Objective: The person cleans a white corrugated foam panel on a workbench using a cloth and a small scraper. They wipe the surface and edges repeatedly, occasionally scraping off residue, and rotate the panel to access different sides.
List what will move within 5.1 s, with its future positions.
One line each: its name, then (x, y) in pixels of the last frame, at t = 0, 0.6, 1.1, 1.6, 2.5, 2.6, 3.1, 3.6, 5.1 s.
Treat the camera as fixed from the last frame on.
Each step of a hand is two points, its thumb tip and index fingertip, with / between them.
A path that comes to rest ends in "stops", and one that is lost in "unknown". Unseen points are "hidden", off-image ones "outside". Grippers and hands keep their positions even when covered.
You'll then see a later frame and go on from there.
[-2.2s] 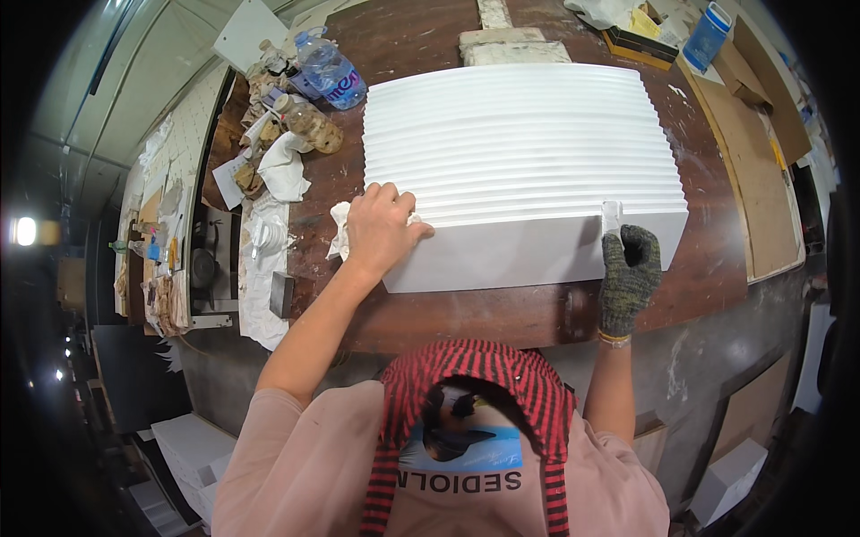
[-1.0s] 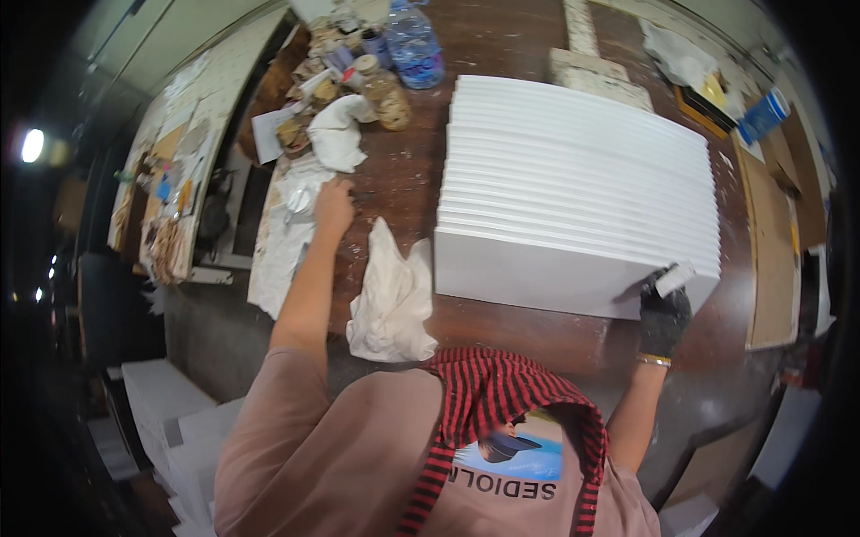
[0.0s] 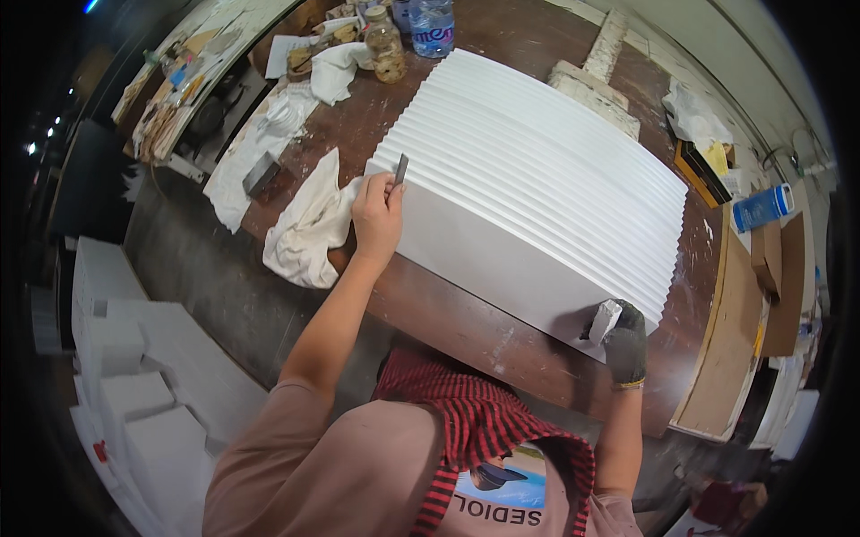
thin metal scraper blade: (400, 169) (451, 187) (441, 185) (358, 173) (518, 232) (571, 266) (613, 295) (645, 320) (370, 143)
small folded white pad: (605, 321) (607, 322) (608, 329) (608, 332) (618, 337) (629, 351) (656, 390) (648, 380) (621, 352)
left hand: (397, 187)/(391, 182) (446, 209)/(444, 209) (423, 190)/(425, 192) (352, 180)/(350, 184) (514, 250)/(517, 251) (559, 276)/(561, 279) (632, 329)/(630, 331) (628, 323)/(626, 326) (366, 158)/(359, 159)
right hand: (608, 330)/(604, 304) (606, 336)/(598, 312) (613, 343)/(601, 320) (609, 342)/(602, 324) (623, 352)/(616, 318) (632, 365)/(627, 329) (653, 405)/(660, 374) (651, 395)/(653, 364) (620, 363)/(617, 341)

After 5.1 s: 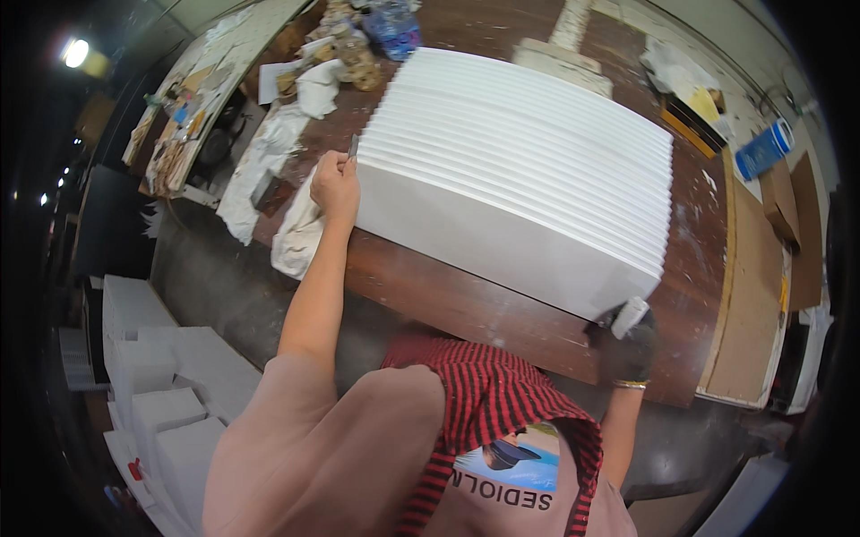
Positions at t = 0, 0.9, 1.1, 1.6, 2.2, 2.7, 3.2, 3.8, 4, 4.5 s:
white cloth rag: (296, 234) (296, 234) (312, 221) (337, 232) (341, 240) (341, 242) (342, 241) (341, 242) (339, 234) (334, 219)
thin metal scraper blade: (353, 146) (304, 164) stops
small folded white pad: (629, 317) (411, 175) (359, 156) (387, 169) (685, 303) (642, 261) (540, 200) (401, 159) (471, 148) (441, 130)
left hand: (352, 160)/(346, 162) (331, 228)/(329, 194) (352, 261)/(355, 227) (359, 207)/(360, 193) (357, 208)/(355, 191) (353, 207)/(352, 192) (352, 207)/(351, 192) (356, 209)/(355, 192) (355, 220)/(351, 192) (369, 245)/(363, 208)
right hand: (629, 328)/(623, 306) (404, 192)/(426, 170) (364, 183)/(365, 161) (397, 197)/(401, 172) (676, 306)/(693, 305) (636, 270)/(655, 257) (544, 224)/(546, 208) (418, 177)/(420, 154) (475, 168)/(482, 148) (440, 146)/(446, 128)

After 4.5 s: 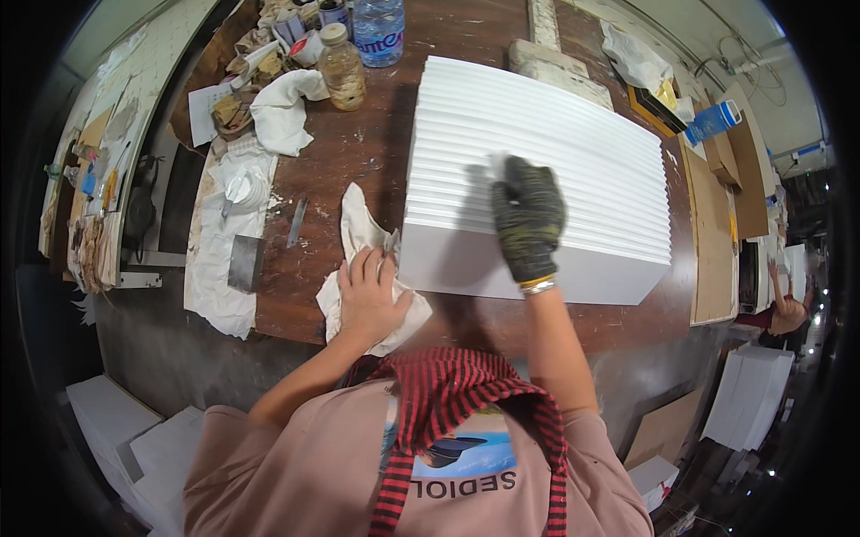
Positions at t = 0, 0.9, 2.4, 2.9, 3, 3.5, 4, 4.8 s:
white cloth rag: (370, 285) (372, 271) (362, 309) stops
small folded white pad: (497, 168) (401, 151) (540, 193) (595, 168) (614, 165) (659, 171) (658, 170) (572, 209)
left hand: (406, 296)/(388, 258) (411, 300)/(396, 261) (374, 296)/(362, 262) (367, 302)/(356, 268) stops
right hand: (498, 187)/(503, 166) (416, 176)/(412, 152) (560, 208)/(552, 192) (608, 190)/(606, 178) (623, 180)/(624, 167) (658, 178)/(662, 167) (662, 178)/(662, 170) (585, 235)/(587, 213)

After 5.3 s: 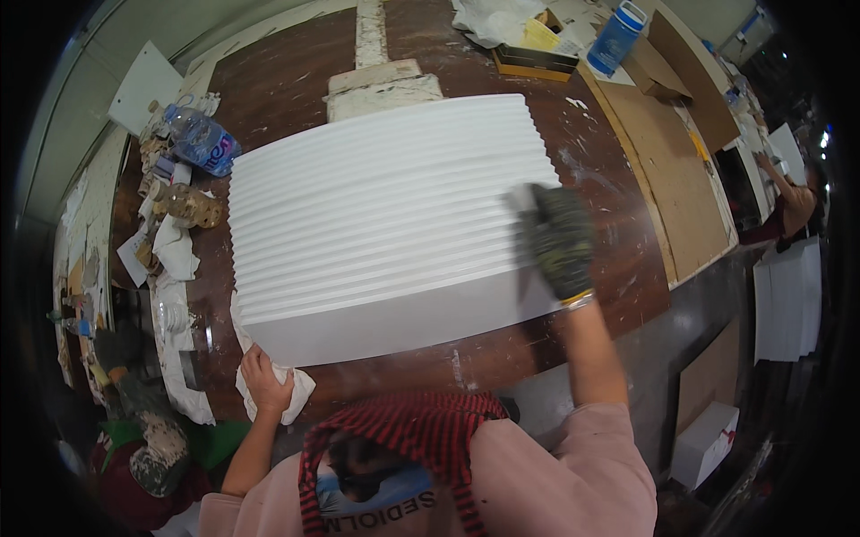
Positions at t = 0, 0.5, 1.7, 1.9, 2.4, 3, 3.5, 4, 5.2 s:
white cloth rag: (279, 388) (278, 386) (281, 385) (280, 385) (281, 385) (269, 371) (273, 371) stops
small folded white pad: (521, 199) (537, 212) (581, 216) (429, 254) (383, 260) (344, 266) (339, 259) (350, 255) (369, 271)
left hand: (287, 373)/(265, 351) (286, 372)/(263, 350) (287, 372)/(265, 349) (288, 372)/(265, 350) (291, 371)/(268, 349) (300, 369)/(275, 346) (307, 366)/(282, 344) (309, 366)/(286, 343) (315, 381)/(290, 352)
right hand: (530, 216)/(534, 198) (546, 228)/(549, 206) (560, 233)/(560, 218) (451, 269)/(450, 251) (412, 278)/(399, 258) (367, 276)/(346, 253) (356, 269)/(341, 244) (372, 263)/(353, 240) (389, 283)/(363, 254)

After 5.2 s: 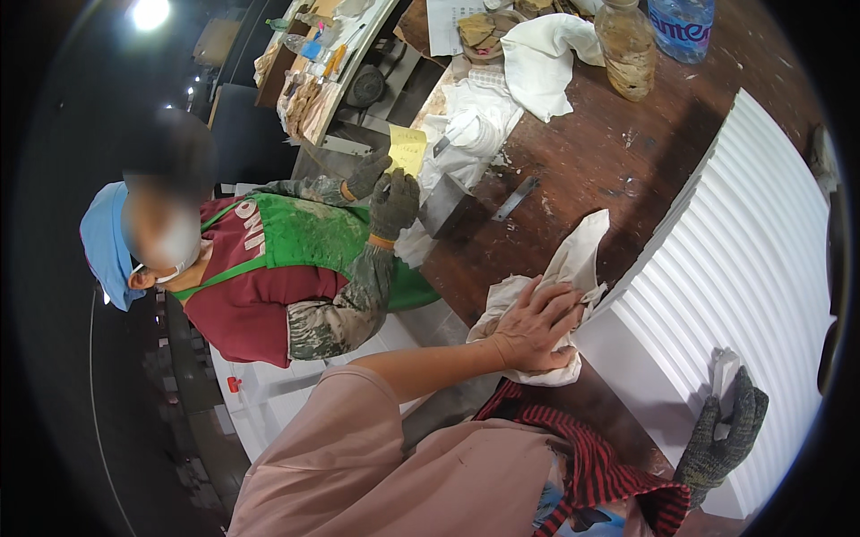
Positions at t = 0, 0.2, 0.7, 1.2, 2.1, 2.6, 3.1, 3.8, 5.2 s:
white cloth rag: (544, 306) (545, 305) (547, 306) (551, 298) (550, 300) (550, 299) (550, 299) (556, 295) (570, 301)
small folded white pad: (724, 373) (723, 374) (726, 366) (726, 345) (724, 386) (724, 386) (725, 366) (753, 379) (721, 448)
left hand: (567, 352)/(579, 309) (567, 351)/(579, 308) (570, 346)/(581, 306) (574, 336)/(580, 299) (578, 331)/(585, 295) (578, 326)/(583, 290) (585, 335)/(590, 293) (587, 329)/(591, 291) (593, 336)/(603, 292)
right hand: (720, 406)/(743, 371) (720, 407)/(743, 371) (720, 401)/(743, 367) (724, 370)/(746, 347) (750, 409)/(808, 362) (738, 408)/(759, 398) (730, 378)/(744, 370) (740, 374)/(762, 370) (745, 431)/(738, 419)

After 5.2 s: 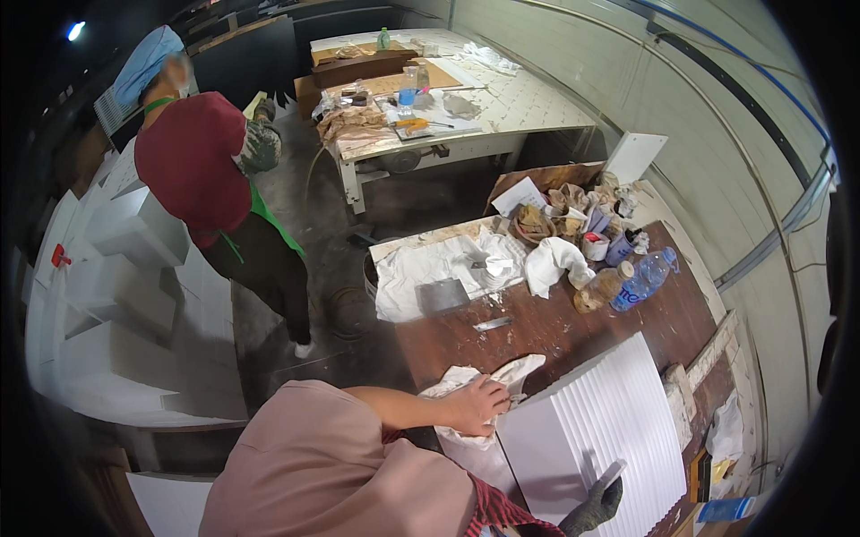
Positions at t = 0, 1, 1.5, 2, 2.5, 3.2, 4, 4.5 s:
white cloth rag: (478, 403) (512, 398) (522, 404) (490, 402) (489, 395) (484, 397) (470, 396) (476, 400)
small folded white pad: (610, 474) hidden hidden hidden (641, 135) (620, 412) (621, 361) (638, 382)
left hand: (488, 431)/(505, 404) (524, 431)/(530, 422) (533, 433)/(538, 427) (494, 441)/(509, 421) (491, 432)/(506, 412) (487, 428)/(504, 409) (472, 416)/(491, 398) (480, 426)/(496, 407)
right hand: (616, 474)/(604, 479) (596, 416)/(592, 429) (588, 378)/(591, 390) (564, 300)/(559, 282) (647, 206)/(650, 180) (608, 427)/(625, 425) (603, 372)/(615, 362) (618, 398)/(634, 389)

